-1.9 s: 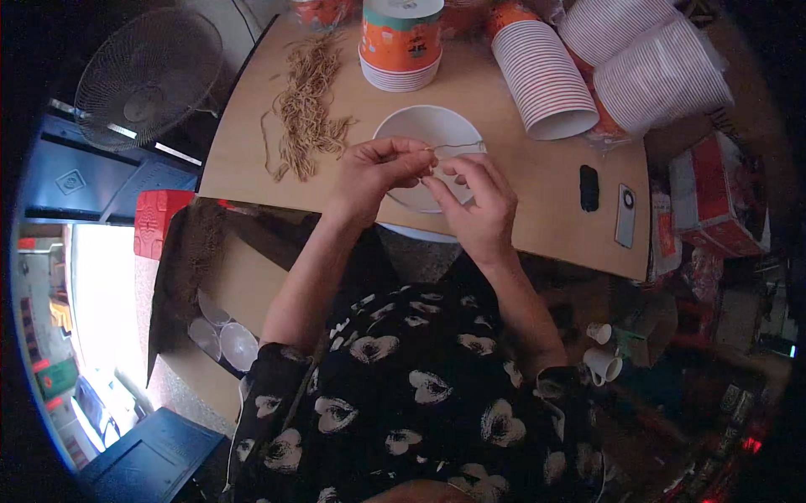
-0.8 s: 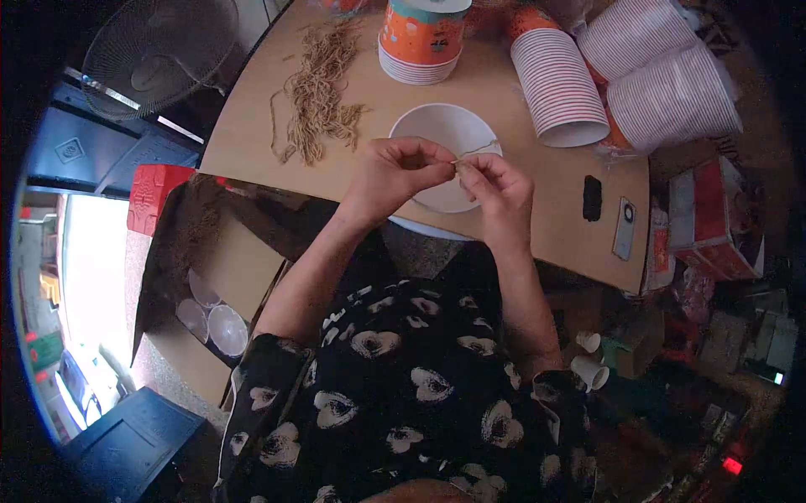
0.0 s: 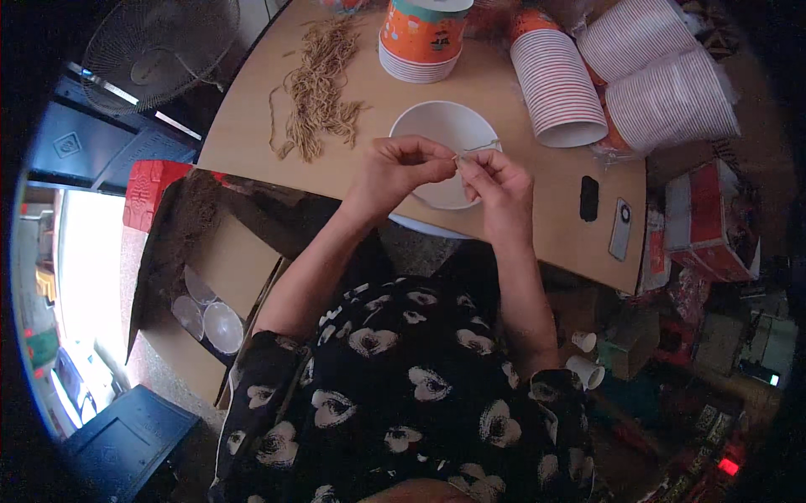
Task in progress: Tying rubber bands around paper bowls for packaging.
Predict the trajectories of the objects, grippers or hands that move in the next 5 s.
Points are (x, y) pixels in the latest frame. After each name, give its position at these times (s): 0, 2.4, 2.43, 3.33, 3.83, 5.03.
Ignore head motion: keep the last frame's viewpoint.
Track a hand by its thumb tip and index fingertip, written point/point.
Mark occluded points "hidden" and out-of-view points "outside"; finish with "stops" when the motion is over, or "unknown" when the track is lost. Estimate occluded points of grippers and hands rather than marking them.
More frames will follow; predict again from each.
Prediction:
orange paper bowl: (442, 133) (442, 133) (442, 133) (442, 133) (442, 133) outside
tan string: (463, 155) (454, 159) (454, 159) (467, 151) (518, 160) hidden
left hand: (448, 168)/(449, 160) (441, 157)/(445, 144) (441, 158)/(444, 144) (449, 157)/(449, 149) (395, 161)/(398, 153) outside
right hand: (465, 160)/(460, 163) (468, 155)/(463, 157) (468, 154)/(464, 157) (464, 162)/(466, 150) (547, 160)/(541, 160) outside

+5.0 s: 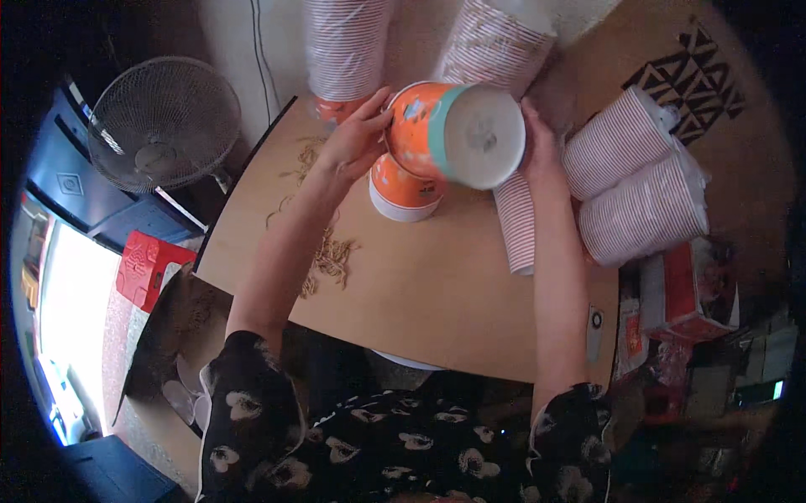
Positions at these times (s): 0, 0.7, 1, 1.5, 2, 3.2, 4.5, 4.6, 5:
orange paper bowl: (451, 133) (413, 153) (418, 159) (412, 155) stops
orange paper bowl: hidden hidden hidden (545, 264) (541, 266) (446, 314) (436, 294) (443, 284) (435, 285)
left hand: (392, 109)/(391, 93) (368, 151)/(372, 141) (370, 165)/(374, 160) (511, 246)/(514, 240) (554, 253)/(551, 245) (396, 292)/(404, 282) (420, 330)/(425, 316) (414, 328)/(418, 313) (310, 289)/(307, 285)
right hand: (527, 100)/(500, 99) (455, 117)/(442, 120) (454, 127)/(444, 128) (553, 265)/(551, 264) (558, 246)/(559, 245) (436, 359)/(489, 309) (449, 317)/(457, 292) (448, 321)/(459, 297) (423, 347)/(427, 340)

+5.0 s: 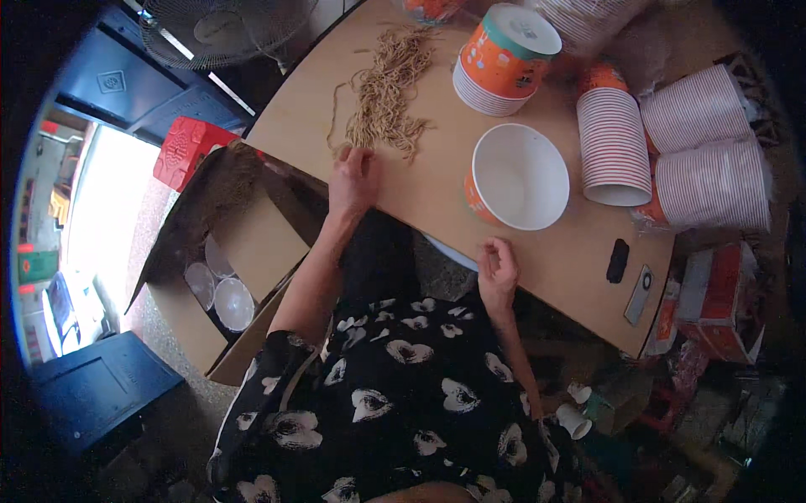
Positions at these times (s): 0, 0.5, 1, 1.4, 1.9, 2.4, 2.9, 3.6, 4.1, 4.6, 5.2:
tan string: hidden (358, 147) (371, 189) (393, 183) (441, 213) (494, 248) (546, 286) (501, 281) (527, 253) (518, 235) (521, 250)
left hand: (376, 159)/(373, 155) (370, 156)/(367, 153) (365, 198)/(363, 197) (391, 180)/(387, 181) (401, 113)/(404, 87) (388, 108)/(387, 84) (544, 297)/(550, 274) (491, 281)/(499, 279) (503, 219)/(512, 210) (509, 228)/(513, 220) (516, 254)/(517, 243)
right hand: (483, 249)/(489, 243) (463, 244)/(466, 239) (380, 200)/(375, 187) (392, 190)/(392, 184) (384, 228)/(389, 226) (556, 330)/(558, 327) (551, 288)/(555, 288) (502, 289)/(502, 289) (525, 264)/(529, 265) (514, 245)/(520, 245) (512, 251)/(516, 250)

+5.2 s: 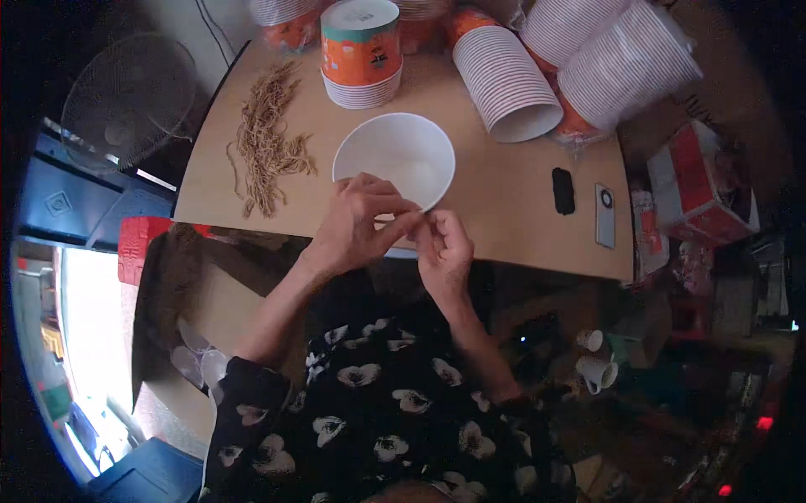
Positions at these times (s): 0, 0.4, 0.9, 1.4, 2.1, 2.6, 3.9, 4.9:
orange paper bowl: (394, 163) (403, 168) (412, 170) (389, 171) (397, 175) (400, 179) stops
tan string: (423, 216) (437, 237) (446, 221) (455, 215) (482, 211) (480, 218) (486, 214) (476, 214)
left hand: (414, 221)/(412, 210) (422, 211)/(420, 207) (430, 230)/(433, 200) (436, 220)/(442, 191) (475, 206)/(473, 225) (472, 205)/(468, 228) (468, 222)/(473, 222) (458, 217)/(458, 209)
right hand: (418, 222)/(422, 220) (446, 233)/(451, 220) (456, 220)/(456, 212) (465, 218)/(463, 209) (499, 211)/(495, 212) (502, 215)/(502, 213) (498, 210)/(499, 208) (510, 200)/(493, 196)

